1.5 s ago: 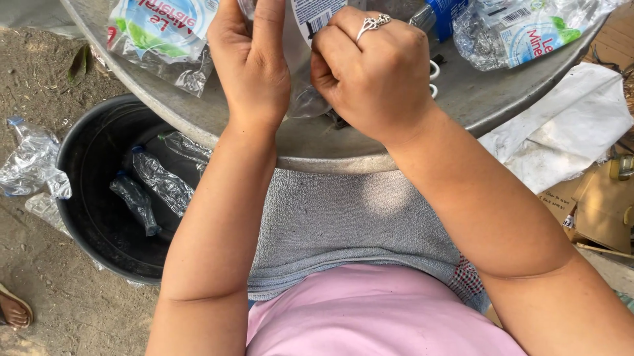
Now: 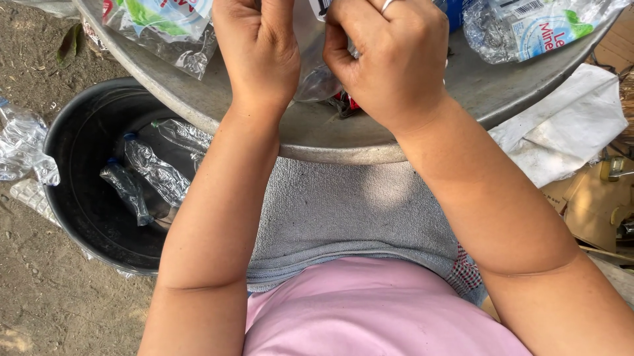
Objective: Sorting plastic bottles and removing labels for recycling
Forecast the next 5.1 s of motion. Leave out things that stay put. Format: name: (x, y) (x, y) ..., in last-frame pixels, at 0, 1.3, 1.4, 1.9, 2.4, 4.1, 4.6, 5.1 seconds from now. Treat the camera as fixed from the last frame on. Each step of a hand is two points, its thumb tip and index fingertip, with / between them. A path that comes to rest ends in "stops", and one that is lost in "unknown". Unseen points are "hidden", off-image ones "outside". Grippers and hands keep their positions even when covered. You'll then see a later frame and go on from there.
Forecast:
clear plastic bottle: (312, 40) (321, 42) (323, 43) (325, 44) (317, 44) (321, 48) (325, 64) (312, 54)
white printed sticker label: (321, 7) (335, 5) (330, 5) (326, 11) (315, 8) (338, 14) (343, 42) (322, 27)
left hand: outside/(293, 5) outside outside outside/(303, 0) outside/(304, 10) outside unknown
right hand: (336, 17)/(336, 23) (341, 16)/(339, 19) (335, 18)/(335, 17) (312, 40)/(324, 12) (333, 15)/(325, 6) (345, 39)/(346, 33) (360, 33)/(364, 35) (310, 54)/(340, 49)

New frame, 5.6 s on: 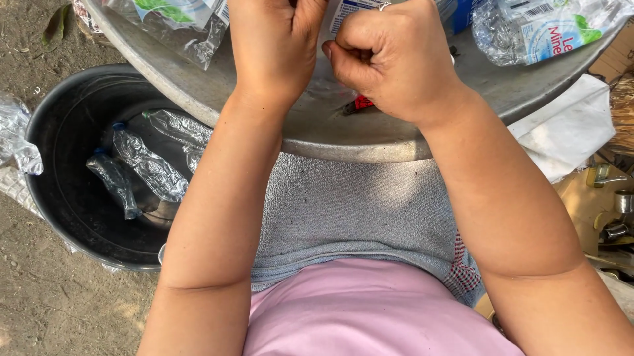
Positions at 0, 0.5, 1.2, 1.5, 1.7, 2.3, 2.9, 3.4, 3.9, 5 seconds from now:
clear plastic bottle: (329, 35) (326, 34) outside outside outside outside outside outside outside outside
white printed sticker label: (352, 14) (364, 2) outside (352, 4) (355, 3) (360, 8) outside outside outside outside
right hand: (332, 51)/(355, 71) (338, 41)/(358, 57) (337, 38)/(357, 39) (328, 42)/(346, 55) (325, 45)/(344, 66) (334, 56)/(350, 74) (340, 24)/(382, 11) (330, 17)/(361, 30) (340, 24)/(372, 61) (324, 27)/(374, 34)

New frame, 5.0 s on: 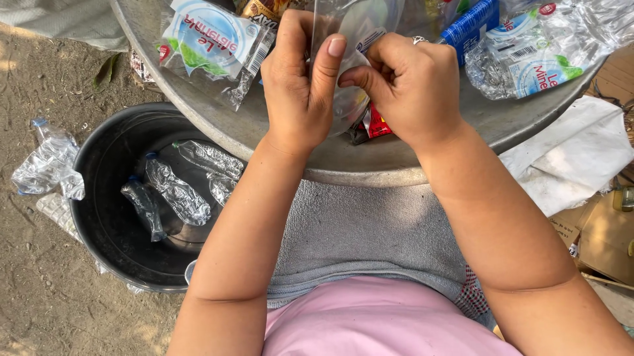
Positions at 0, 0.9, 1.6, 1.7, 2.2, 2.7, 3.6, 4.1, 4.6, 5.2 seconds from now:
clear plastic bottle: (355, 35) (365, 33) (366, 33) (367, 34) (366, 31) (355, 20) (336, 30) (356, 10) (359, 25) (354, 30)
white printed sticker label: (371, 42) (368, 59) (370, 64) (372, 65) (373, 68) (368, 55) (359, 44) (369, 68) (383, 78) (385, 82)
left hand: (340, 38)/(330, 38) (338, 37)/(323, 48) (336, 36)/(322, 47) (336, 38)/(324, 47) (331, 35)/(320, 44) (313, 30)/(306, 47) (320, 30)/(331, 34) (334, 42)/(338, 62) (319, 33)/(339, 46) (303, 33)/(332, 30)
right hand: (332, 73)/(374, 77) (345, 76)/(374, 101) (354, 77)/(383, 103) (356, 78)/(384, 104) (359, 78)/(385, 103) (355, 64)/(376, 80) (336, 79)/(378, 63) (355, 59)/(383, 98) (380, 62)/(401, 104) (392, 67)/(413, 109)

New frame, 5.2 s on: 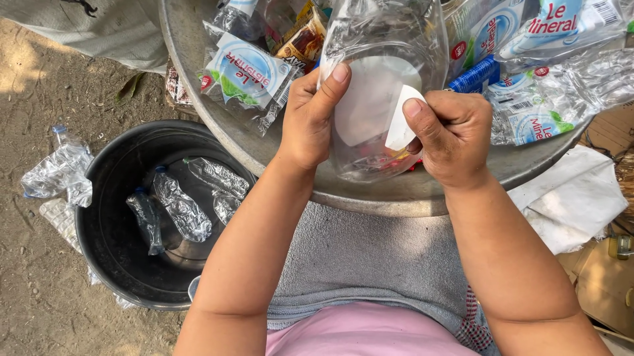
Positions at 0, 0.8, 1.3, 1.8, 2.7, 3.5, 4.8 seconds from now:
clear plastic bottle: (381, 74) (367, 67) (357, 63) (387, 56) (399, 54) (329, 62) (356, 72)
white printed sticker label: (404, 119) (396, 104) (385, 97) (412, 95) (428, 106) (433, 118) (382, 148)
red snack wrapper: (401, 158) (401, 158) (401, 158) (401, 158) (401, 158) (401, 158) (380, 153)
left hand: (338, 72)/(361, 72) (335, 74)/(342, 78) (340, 71)/(343, 79) (376, 86)/(361, 64) (374, 84)/(368, 64) (306, 52)/(298, 46) (316, 47)/(317, 43)
right hand: (412, 107)/(426, 144) (403, 103)/(411, 102) (360, 133)/(392, 95) (392, 96)/(392, 105) (414, 117)/(418, 124) (434, 131)/(430, 108) (392, 174)/(389, 168)

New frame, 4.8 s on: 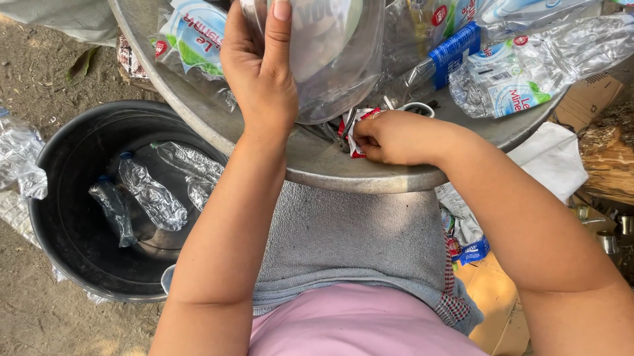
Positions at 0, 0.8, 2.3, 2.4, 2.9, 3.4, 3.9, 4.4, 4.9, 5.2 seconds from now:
clear plastic bottle: (327, 40) (341, 14) (355, 24) (356, 24) (357, 25) (354, 23) (352, 25) (356, 21) (362, 24) (377, 32)
white printed sticker label: (359, 127) (370, 117) stops
red snack wrapper: (357, 131) (371, 115) stops
left hand: (281, 10)/(282, 5) (267, 11)/(288, 26) (349, 67)/(320, 13) (349, 66)/(320, 12) (349, 64)/(319, 12) (349, 63)/(317, 14) (349, 62)/(317, 16) (349, 59)/(317, 14) (355, 62)/(325, 15) (369, 85)/(351, 17)
right hand: (370, 153)/(367, 148) (395, 47)/outside (350, 43)/(390, 3) (351, 45)/(389, 5) (354, 48)/(399, 3) (353, 45)/(389, 14) (346, 42)/(374, 12) (352, 42)/(386, 10) (379, 31)/(398, 5) (419, 7)/(426, 6)

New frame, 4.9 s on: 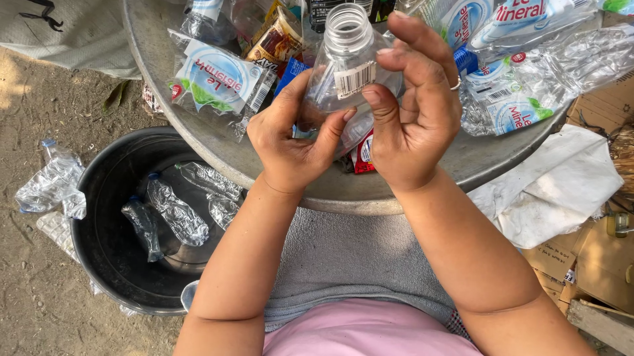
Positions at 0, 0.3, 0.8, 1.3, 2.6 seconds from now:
clear plastic bottle: (348, 79) (363, 84) (361, 83) (357, 80) (360, 76)
left hand: (347, 108)/(314, 71) (362, 127)/(338, 72) (360, 125)/(337, 72) (351, 120)/(333, 71) (341, 109)/(320, 84)
right hand: (361, 89)/(377, 64) (397, 64)/(405, 61) (403, 64)/(397, 61) (390, 67)/(403, 49) (376, 100)/(428, 38)

